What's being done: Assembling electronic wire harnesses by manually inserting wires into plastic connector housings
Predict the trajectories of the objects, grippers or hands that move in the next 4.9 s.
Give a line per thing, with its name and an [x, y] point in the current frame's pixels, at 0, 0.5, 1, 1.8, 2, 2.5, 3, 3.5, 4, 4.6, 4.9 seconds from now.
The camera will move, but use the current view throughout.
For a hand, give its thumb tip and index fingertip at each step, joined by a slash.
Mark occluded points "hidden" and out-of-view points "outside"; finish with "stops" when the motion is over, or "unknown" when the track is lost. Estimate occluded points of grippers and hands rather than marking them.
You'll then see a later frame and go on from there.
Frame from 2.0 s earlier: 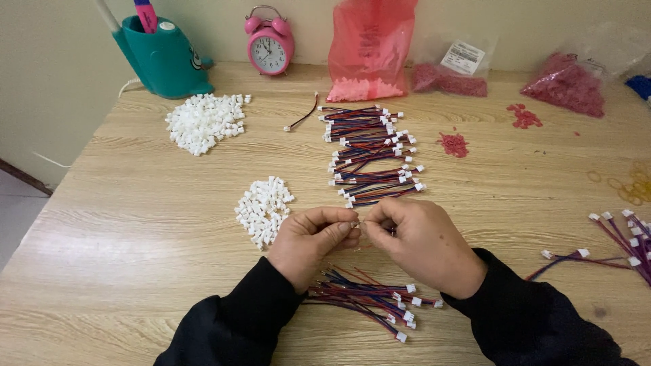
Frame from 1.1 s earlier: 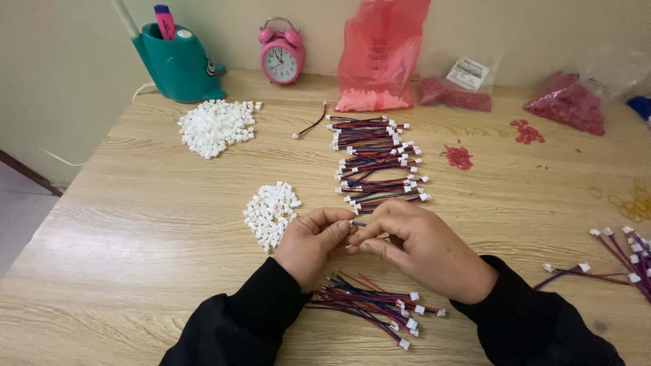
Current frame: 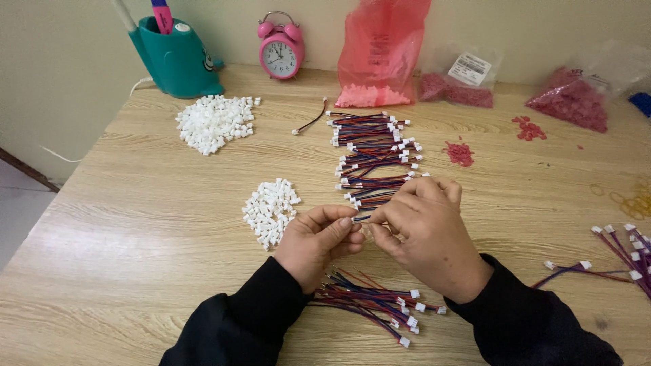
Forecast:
red, blue and black wire harness: [363, 219] [365, 222] [394, 205] [394, 205] [394, 205] [374, 180] [388, 177] stops
red, blue and black wire harness: hidden hidden hidden [395, 262] [393, 260] [371, 227] [384, 236] [419, 245] [405, 220] [369, 228] [370, 216]
left hand: [349, 223]/[352, 215] [353, 225]/[355, 219] [349, 204]/[349, 186] [384, 300]/[378, 242] [396, 269]/[390, 253] [370, 229]/[375, 229] [378, 241]/[380, 247] [373, 260]/[368, 236] [390, 231]/[395, 235] [364, 228]/[368, 228] [360, 223]/[358, 218]
right hand: [368, 224]/[379, 228] [366, 222]/[371, 226] [404, 268]/[403, 263] [430, 261]/[420, 257] [409, 256]/[398, 256] [383, 187]/[374, 187] [394, 226]/[394, 235] [456, 214]/[455, 230] [426, 205]/[429, 219] [374, 229]/[375, 232] [380, 214]/[379, 220]

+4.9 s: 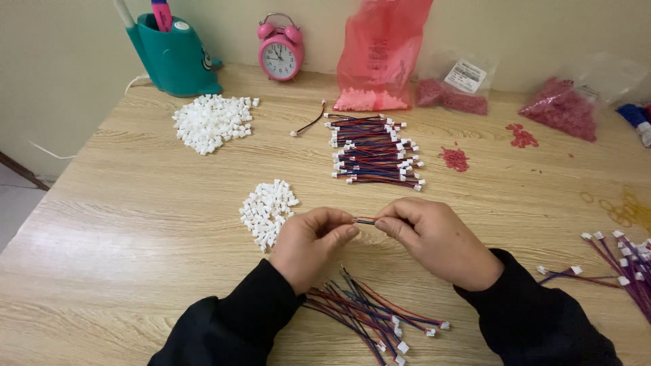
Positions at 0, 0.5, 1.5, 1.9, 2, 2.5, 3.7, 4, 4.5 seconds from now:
red, blue and black wire harness: [367, 221] [375, 223] [374, 228] [372, 228] [371, 229] [371, 232] [378, 230] [376, 229] [372, 231]
left hand: [357, 227]/[355, 222] [349, 222]/[352, 221] [296, 200]/[295, 193] [304, 214]/[292, 198] [308, 217]/[300, 204] [313, 224]/[314, 209] [354, 228]/[360, 221] [363, 229]/[364, 228] [362, 229]/[363, 229]
right hand: [378, 219]/[376, 225] [383, 211]/[372, 212] [375, 228]/[378, 236] [372, 228]/[375, 238] [375, 230]/[372, 234] [376, 233]/[372, 236] [382, 230]/[381, 233] stops

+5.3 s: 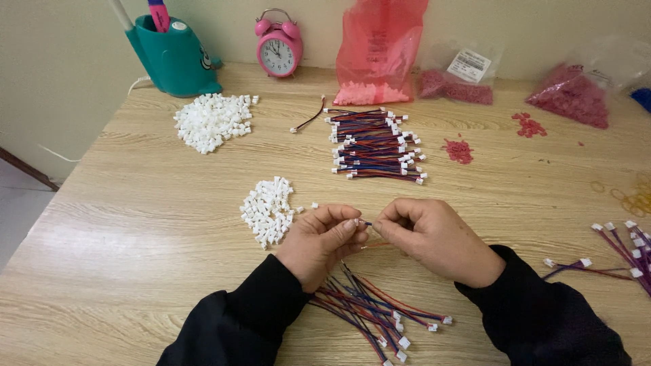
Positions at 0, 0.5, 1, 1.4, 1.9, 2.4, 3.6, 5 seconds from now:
red, blue and black wire harness: [371, 226] [371, 227] [370, 228] [369, 228] [369, 229] [364, 227] [365, 218] [382, 191]
small white connector housing: [357, 222] [358, 224] [361, 226] [359, 224] [361, 227] [359, 225] [354, 218] [347, 198]
left hand: [354, 224]/[357, 216] [355, 225]/[359, 217] [357, 228]/[359, 219] [355, 225]/[360, 216] [358, 226]/[360, 218] [355, 223]/[358, 216] [349, 218]/[353, 212] [356, 217]/[362, 191]
right hand: [379, 225]/[380, 231] [377, 226]/[378, 231] [377, 230]/[379, 233] [375, 227]/[377, 233] [377, 231]/[379, 233] [370, 223]/[366, 225] [370, 220]/[378, 224] [439, 329]/[436, 302]

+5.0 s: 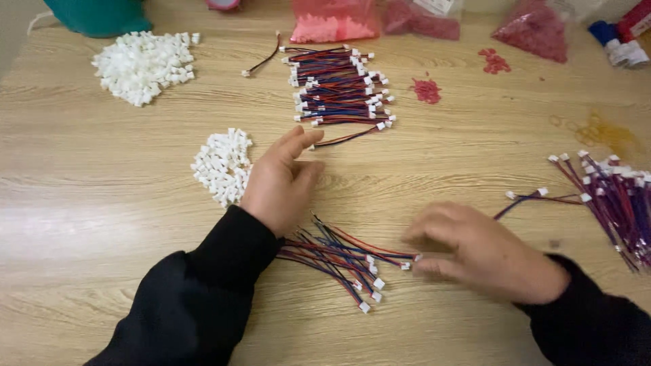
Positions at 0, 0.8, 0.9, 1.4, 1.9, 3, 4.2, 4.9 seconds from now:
red, blue and black wire harness: [367, 246] [395, 181] [390, 185] [361, 175] [321, 173] [321, 168] [327, 172] [331, 173]
left hand: [321, 166]/[326, 138] [376, 211]/[366, 169] [400, 204]/[386, 167] [312, 178]/[314, 185] [314, 172]/[319, 164] [309, 169]/[309, 170] [283, 158]/[277, 157] [304, 160]/[316, 162]
right hand: [409, 268]/[405, 243] [423, 191]/[420, 185] [408, 193]/[404, 186] [406, 175]/[403, 174] [329, 172]/[333, 180] [330, 173]/[328, 175] [333, 172]/[329, 176] [336, 174]/[336, 179]

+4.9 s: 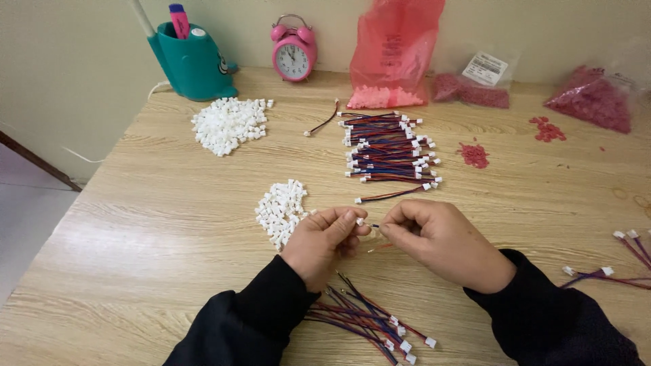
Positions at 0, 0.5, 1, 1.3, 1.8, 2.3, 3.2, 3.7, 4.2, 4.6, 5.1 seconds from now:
left hand: [355, 212]/[365, 214] [361, 214]/[371, 217] [364, 214]/[369, 216] [363, 215]/[369, 216] [368, 224]/[370, 218] [367, 223]/[368, 214] [366, 226]/[371, 219] [366, 226]/[372, 222] [366, 225]/[371, 220] [368, 226]/[372, 221] [359, 218]/[364, 214]
right hand: [384, 229]/[384, 234] [385, 230]/[385, 233] [386, 230]/[390, 233] [385, 229]/[386, 234] [388, 228]/[388, 232] [384, 228]/[386, 231] [382, 234]/[383, 235] [380, 229]/[378, 234] [379, 227]/[378, 234] [380, 228]/[380, 236] [378, 226]/[375, 222]

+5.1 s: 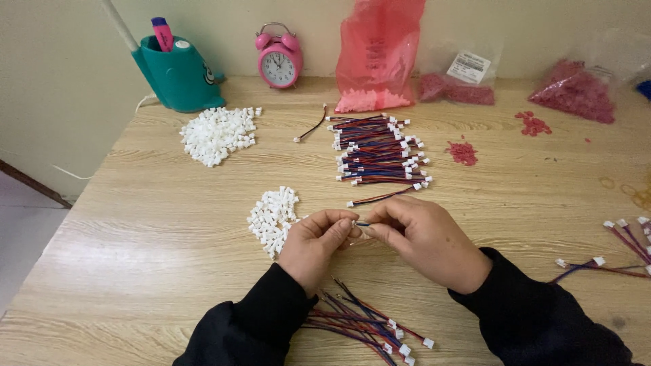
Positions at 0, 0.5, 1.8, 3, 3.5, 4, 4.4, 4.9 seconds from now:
left hand: [351, 220]/[356, 215] [347, 215]/[353, 214] [342, 217]/[338, 208] [351, 222]/[349, 209] [351, 218]/[348, 201] [353, 224]/[351, 206] [353, 221]/[355, 211] [360, 218]/[362, 210]
right hand: [369, 227]/[366, 223] [361, 221]/[363, 220] [351, 223]/[363, 223] [358, 223]/[368, 224] [361, 223]/[368, 212] [364, 232]/[366, 229] [366, 222]/[364, 228] [374, 218]/[372, 220]

